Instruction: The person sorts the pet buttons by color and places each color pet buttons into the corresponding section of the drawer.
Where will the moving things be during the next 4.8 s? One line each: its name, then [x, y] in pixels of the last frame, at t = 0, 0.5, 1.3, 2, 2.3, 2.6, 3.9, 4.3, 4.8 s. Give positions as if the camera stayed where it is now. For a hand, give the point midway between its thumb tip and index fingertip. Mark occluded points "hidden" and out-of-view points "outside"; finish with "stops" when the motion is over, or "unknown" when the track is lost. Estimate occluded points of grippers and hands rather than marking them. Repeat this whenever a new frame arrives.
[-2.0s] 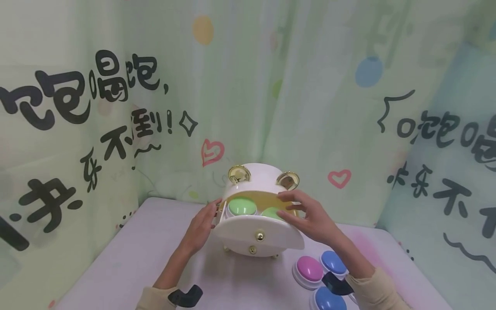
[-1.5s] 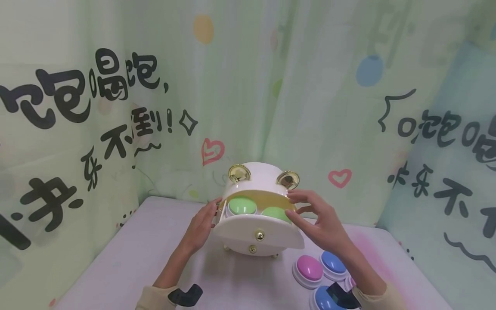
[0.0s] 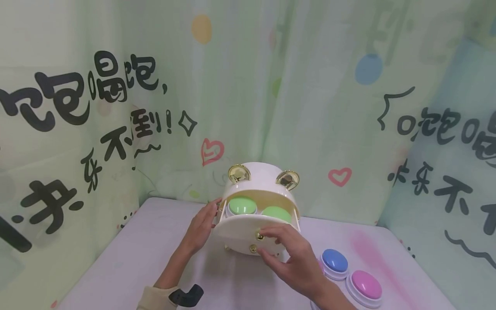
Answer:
white half-round drawer with gold knob: [258, 228] [258, 229] [258, 220] [259, 207] stops
right hand: [266, 240] [261, 239] [265, 228] [265, 214] [266, 211] [265, 210] [271, 214] [267, 226] [262, 229]

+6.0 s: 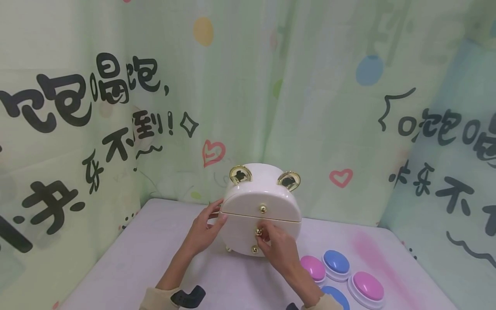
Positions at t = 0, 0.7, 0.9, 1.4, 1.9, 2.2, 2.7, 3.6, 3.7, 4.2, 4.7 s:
white rectangular drawer with gold knob: [260, 231] [259, 233] [259, 235] [259, 238] [259, 242] [259, 244] stops
right hand: [265, 231] [264, 235] [264, 237] [264, 244] [264, 253] [264, 258] [262, 262] [265, 263] [270, 262] [290, 265] [295, 276]

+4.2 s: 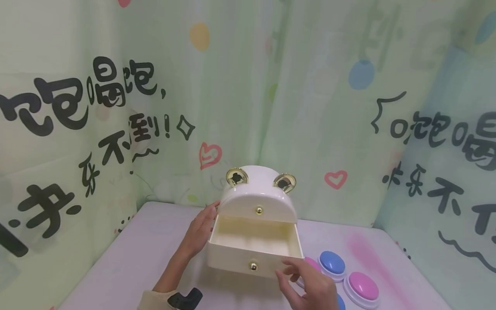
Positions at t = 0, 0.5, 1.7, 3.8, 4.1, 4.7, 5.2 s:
blue pet button: [340, 302] [340, 302] [340, 302] [323, 297] [322, 296] [323, 282] [328, 267]
right hand: [286, 265] [292, 276] [304, 286] [323, 297] [323, 292] [328, 274] [334, 258]

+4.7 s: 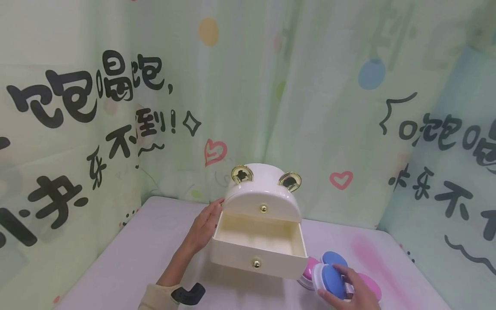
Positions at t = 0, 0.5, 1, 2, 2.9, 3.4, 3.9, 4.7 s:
blue pet button: [329, 282] [335, 268] [335, 256] [316, 235] [288, 233] [285, 236] [282, 238] [276, 247]
right hand: [331, 274] [337, 259] [338, 246] [319, 231] [291, 230] [288, 232] [288, 234] [290, 236]

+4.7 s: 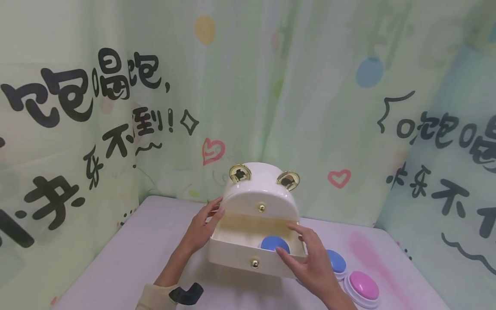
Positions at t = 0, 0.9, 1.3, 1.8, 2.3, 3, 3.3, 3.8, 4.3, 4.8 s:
blue pet button: [336, 263] [336, 263] [336, 263] [336, 263] [336, 263] [336, 263] [335, 261] [331, 260] [333, 252] [333, 237]
right hand: [288, 235] [310, 236] [321, 236] [326, 240] [333, 249] [337, 253] [335, 255] [334, 258] [337, 248] [336, 232]

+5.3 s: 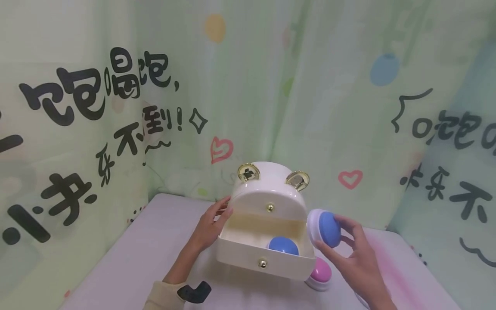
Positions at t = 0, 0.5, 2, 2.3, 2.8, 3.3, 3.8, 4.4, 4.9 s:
white rectangular drawer with gold knob: [265, 246] [265, 246] [265, 246] [265, 246] [265, 248] [265, 247] [266, 242] [266, 236] [266, 231]
blue pet button: [325, 229] [298, 235] [240, 234] [240, 234] [240, 234] [240, 234] [240, 234] [240, 234] hidden
right hand: [331, 228] [303, 233] [282, 261] [271, 266] [266, 267] [268, 261] [268, 253] [269, 241] [270, 232]

